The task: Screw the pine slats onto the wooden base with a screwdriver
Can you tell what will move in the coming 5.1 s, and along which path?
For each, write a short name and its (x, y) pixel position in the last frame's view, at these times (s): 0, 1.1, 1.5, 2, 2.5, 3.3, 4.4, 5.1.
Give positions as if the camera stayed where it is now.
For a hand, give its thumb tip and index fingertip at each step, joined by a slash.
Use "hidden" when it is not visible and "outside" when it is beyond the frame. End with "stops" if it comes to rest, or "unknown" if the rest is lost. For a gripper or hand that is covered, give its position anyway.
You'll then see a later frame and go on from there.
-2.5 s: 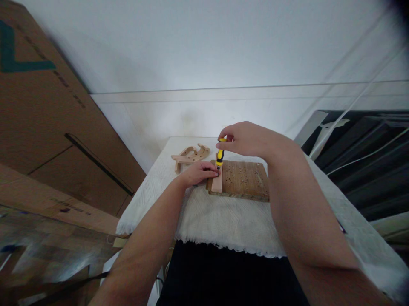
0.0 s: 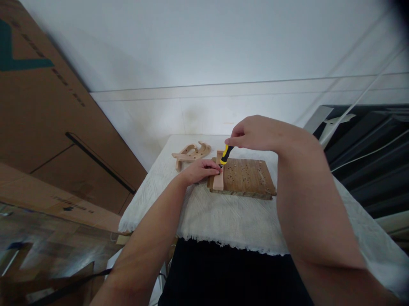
right hand: (226, 142)/(233, 147) (223, 143)/(224, 144) (224, 142)/(220, 138) (220, 143)/(218, 141) (221, 144)/(218, 140) (217, 145)/(225, 145) (220, 146)/(227, 145) (223, 144)/(229, 148)

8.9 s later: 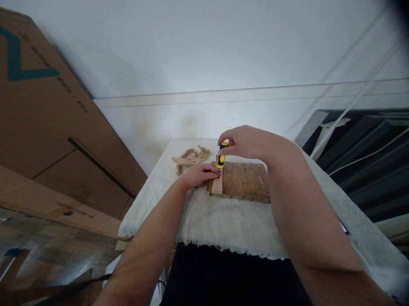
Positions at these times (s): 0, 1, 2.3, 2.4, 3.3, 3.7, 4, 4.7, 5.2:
yellow and black screwdriver: (222, 158) (222, 158) (223, 159) (222, 159) (222, 159) (222, 159) (224, 159) (224, 157) (220, 136)
left hand: (219, 177)/(220, 177) (219, 177)/(219, 177) (219, 177)/(220, 176) (219, 177)/(220, 176) (219, 177)/(220, 176) (219, 177)/(219, 176) (219, 177)/(219, 176) (216, 175)/(220, 176) (204, 161)/(207, 159)
right hand: (219, 151)/(220, 147) (221, 149)/(221, 148) (217, 146)/(228, 150) (218, 149)/(223, 148) (217, 146)/(223, 148) (216, 146)/(226, 148) (217, 148)/(228, 149) (218, 144)/(230, 148) (229, 122)/(234, 133)

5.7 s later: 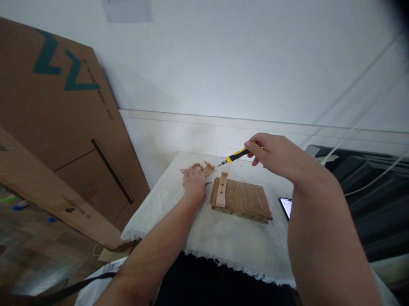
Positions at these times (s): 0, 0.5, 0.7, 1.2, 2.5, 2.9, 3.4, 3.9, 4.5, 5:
yellow and black screwdriver: (235, 156) (233, 163) (232, 163) (222, 170) (256, 167) (247, 173) (238, 177) (237, 178) (238, 178) (244, 173)
curved pine slat: (197, 173) (198, 173) (198, 172) (199, 174) (238, 182) (234, 196) (236, 195) (236, 195) (237, 197) (238, 192)
left hand: (201, 177)/(202, 174) (196, 175)/(198, 179) (199, 175)/(202, 175) (202, 181)/(201, 176) (232, 194)/(231, 188) (231, 184)/(226, 189) (217, 176)/(211, 186) (208, 181)/(207, 186) (205, 192)/(204, 192) (206, 189)/(207, 188)
right hand: (245, 144)/(248, 154) (242, 152)/(243, 159) (242, 155)/(242, 160) (229, 169)/(230, 169) (239, 170)/(243, 174) (234, 179)/(235, 180) (234, 180)/(234, 182) (235, 181)/(234, 182) (234, 182)/(234, 183) (242, 177)/(239, 173)

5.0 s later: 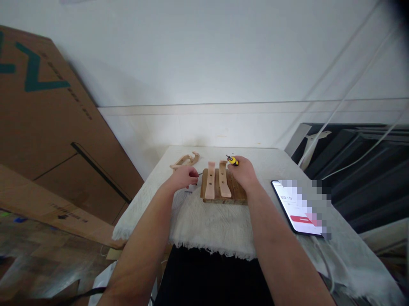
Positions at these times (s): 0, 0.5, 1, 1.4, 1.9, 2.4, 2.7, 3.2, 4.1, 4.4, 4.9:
yellow and black screwdriver: (233, 161) (229, 164) (228, 164) (236, 160) (226, 170) (224, 171) (225, 170) (227, 172) (225, 170) (233, 162) (238, 152)
small dark screw: hidden hidden (195, 183) (195, 180) (213, 168) hidden hidden hidden hidden (221, 176) (220, 176)
left hand: (195, 181)/(197, 180) (195, 189)/(200, 189) (195, 185)/(199, 185) (197, 172)/(197, 175) (214, 169)/(212, 165) (216, 168)/(216, 164) (215, 168)/(217, 164) (218, 176)/(213, 184) (218, 178)/(222, 180) stops
right hand: (230, 165)/(228, 161) (225, 168)/(223, 165) (225, 167)/(223, 165) (234, 164)/(229, 160) (215, 171)/(222, 172) (220, 173)/(218, 173) (219, 173)/(215, 171) (229, 173)/(225, 171) (225, 173)/(224, 171) (229, 167)/(232, 164) (244, 145)/(245, 140)

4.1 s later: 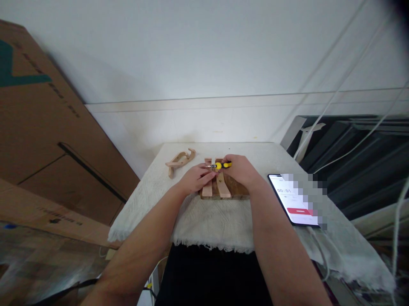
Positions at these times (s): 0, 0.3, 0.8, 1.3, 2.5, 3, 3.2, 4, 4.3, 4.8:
yellow and black screwdriver: (222, 166) (230, 157) (234, 148) (236, 154) (231, 153) (231, 153) (231, 153) (232, 154) (232, 154) (229, 153)
right hand: (222, 169)/(221, 167) (225, 163)/(229, 159) (240, 140)/(241, 135) (236, 146)/(237, 140) (230, 148)/(231, 142) (230, 147)/(231, 140) (230, 148)/(231, 140) (231, 147)/(232, 139) (231, 147)/(232, 138) (229, 148)/(229, 132)

